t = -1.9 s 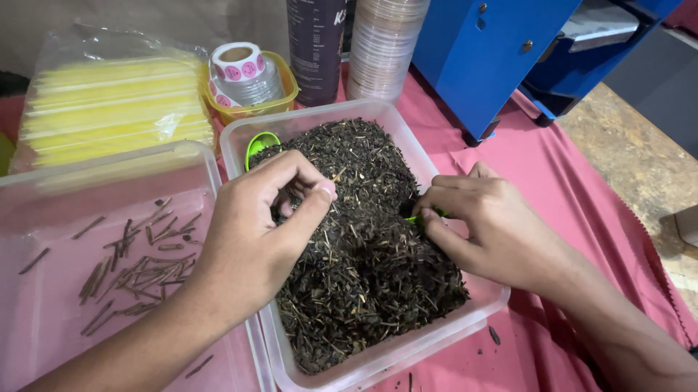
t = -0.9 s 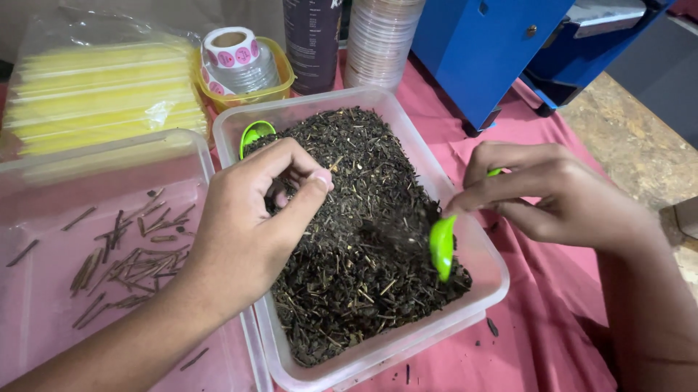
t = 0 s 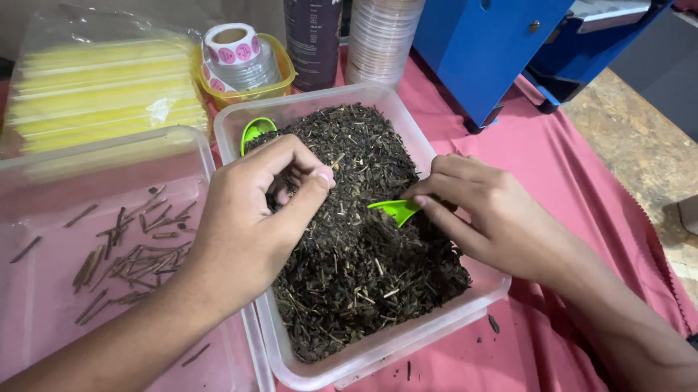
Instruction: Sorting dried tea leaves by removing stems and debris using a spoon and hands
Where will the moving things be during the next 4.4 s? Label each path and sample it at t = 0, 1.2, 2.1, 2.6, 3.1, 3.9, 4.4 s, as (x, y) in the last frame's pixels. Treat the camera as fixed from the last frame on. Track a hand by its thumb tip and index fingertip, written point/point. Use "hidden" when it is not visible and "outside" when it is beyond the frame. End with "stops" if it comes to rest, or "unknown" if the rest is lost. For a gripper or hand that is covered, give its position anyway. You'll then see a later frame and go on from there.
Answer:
green plastic spoon: (404, 208) (412, 251) (403, 202) (396, 195) (416, 203) (423, 168) (406, 201)
thin brown tea stem: (334, 164) (334, 160) (335, 160) (340, 165) (344, 174) (337, 161) (342, 170)
left hand: (326, 174)/(323, 192) (323, 175)/(324, 190) (325, 175)/(319, 194) (330, 182)/(326, 191) (337, 191)/(326, 197) (327, 179)/(324, 193) (333, 188)/(326, 195)
right hand: (421, 201)/(408, 197) (449, 226)/(421, 237) (428, 193)/(415, 191) (437, 187)/(412, 188) (435, 188)/(432, 191) (452, 158)/(422, 168) (425, 197)/(413, 189)

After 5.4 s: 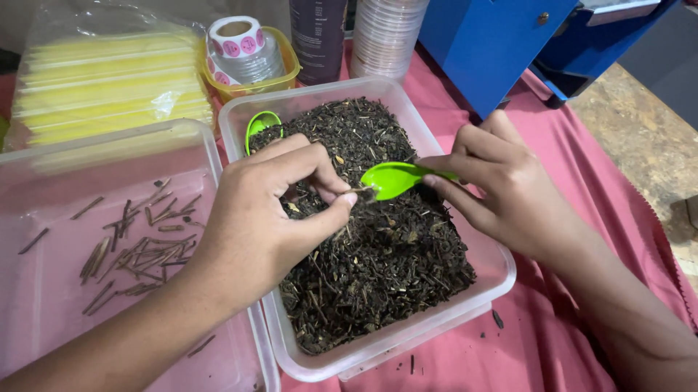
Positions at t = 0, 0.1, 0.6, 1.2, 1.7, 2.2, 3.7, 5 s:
green plastic spoon: (406, 175) (407, 186) stops
thin brown tea stem: (358, 191) (361, 193) (371, 213) (389, 224) (382, 218) (391, 218) (394, 222) hidden
left hand: (349, 199)/(333, 207) (348, 203)/(333, 209) (366, 216)/(353, 222) (385, 232)/(369, 231) (378, 219)/(370, 217) (381, 217)/(371, 218) (383, 224)/(373, 227) (245, 219)/(234, 222)
right hand: (425, 183)/(416, 164) (426, 186)/(415, 172) (425, 186)/(419, 172) (408, 222)/(406, 215) (411, 226)/(406, 222) (410, 222)/(408, 218) (411, 228)/(405, 218) (264, 234)/(262, 206)

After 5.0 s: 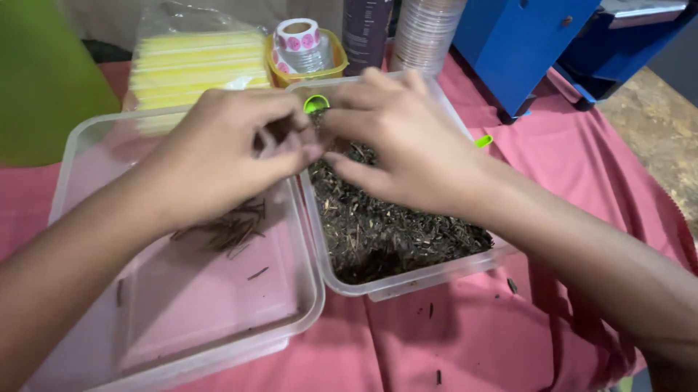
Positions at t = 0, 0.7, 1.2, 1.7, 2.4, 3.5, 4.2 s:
green plastic spoon: (483, 142) (483, 142) (483, 142) (434, 165) (465, 106) (410, 124) (415, 131)
left hand: (313, 154)/(305, 154) (220, 158)/(215, 154) (241, 124)/(239, 123) (365, 124)/(357, 114) (367, 151)/(369, 146) (366, 113)/(369, 95) (365, 115)/(368, 103)
right hand: (327, 164)/(326, 145) (259, 151)/(246, 133) (383, 97)/(383, 96) (450, 171)/(453, 150) (485, 112)/(483, 94) (434, 119)/(421, 109) (432, 123)/(450, 139)

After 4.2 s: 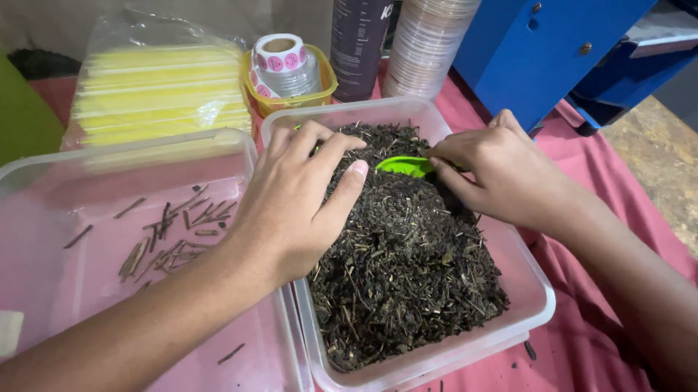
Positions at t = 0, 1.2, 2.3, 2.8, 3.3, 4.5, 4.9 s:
green plastic spoon: (412, 166) (412, 144) (440, 135) (455, 221) (399, 211) (440, 239) (456, 230)
left hand: (358, 166)/(362, 145) (360, 167)/(354, 145) (363, 172)/(360, 149) (363, 172)/(360, 153) (362, 173)/(359, 154) (370, 194)/(367, 159) (369, 196)/(366, 165)
right hand: (435, 162)/(455, 180) (433, 145)/(423, 139) (469, 135)/(453, 127) (475, 207)/(452, 204) (421, 208)/(404, 184) (472, 228)/(428, 223) (461, 214)/(443, 207)

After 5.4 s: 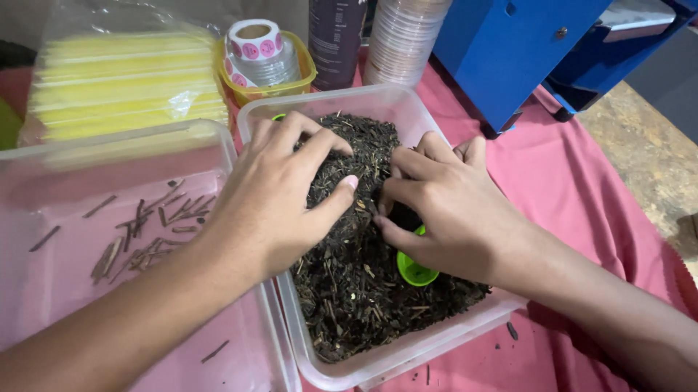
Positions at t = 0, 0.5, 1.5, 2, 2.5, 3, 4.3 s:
green plastic spoon: (419, 261) (419, 261) (419, 261) (419, 261) (419, 261) (419, 261) (418, 196)
thin brown tea stem: hidden (395, 201) (412, 223) (399, 206) (387, 191) (392, 196) (388, 191)
left hand: (351, 184)/(348, 152) (352, 183)/(346, 152) (395, 208)/(386, 220) (389, 209)/(375, 206) (381, 196)/(370, 188) (385, 196)/(374, 191) (376, 195)/(371, 189)
right hand: (379, 220)/(399, 209) (403, 209)/(402, 207) (417, 235)/(426, 219) (471, 230)/(424, 237) unknown

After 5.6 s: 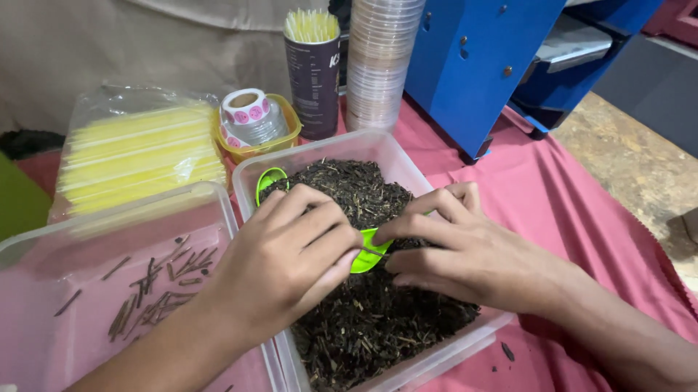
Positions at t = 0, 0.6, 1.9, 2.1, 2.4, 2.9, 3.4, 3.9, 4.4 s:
green plastic spoon: (373, 245) (368, 251) (371, 250) (370, 254) (369, 260) (365, 256) (364, 255) (359, 254) (386, 238)
thin brown tea stem: (373, 252) (366, 242) (362, 235) (362, 239) (363, 245) (362, 242) (363, 237) (363, 238) (353, 229)
left hand: (358, 248)/(349, 246) (358, 243)/(347, 246) (355, 245)/(345, 242) (356, 245)/(345, 241) (358, 248)/(348, 246) (356, 245)/(348, 242) (357, 240)/(343, 239) (355, 239)/(345, 238) (347, 232)/(335, 230)
right hand: (397, 284)/(382, 263) (401, 277)/(374, 248) (401, 277)/(375, 242) (401, 278)/(374, 246) (404, 280)/(374, 253) (404, 272)/(373, 245) (405, 273)/(375, 242) (404, 278)/(373, 248) (408, 235)/(397, 198)

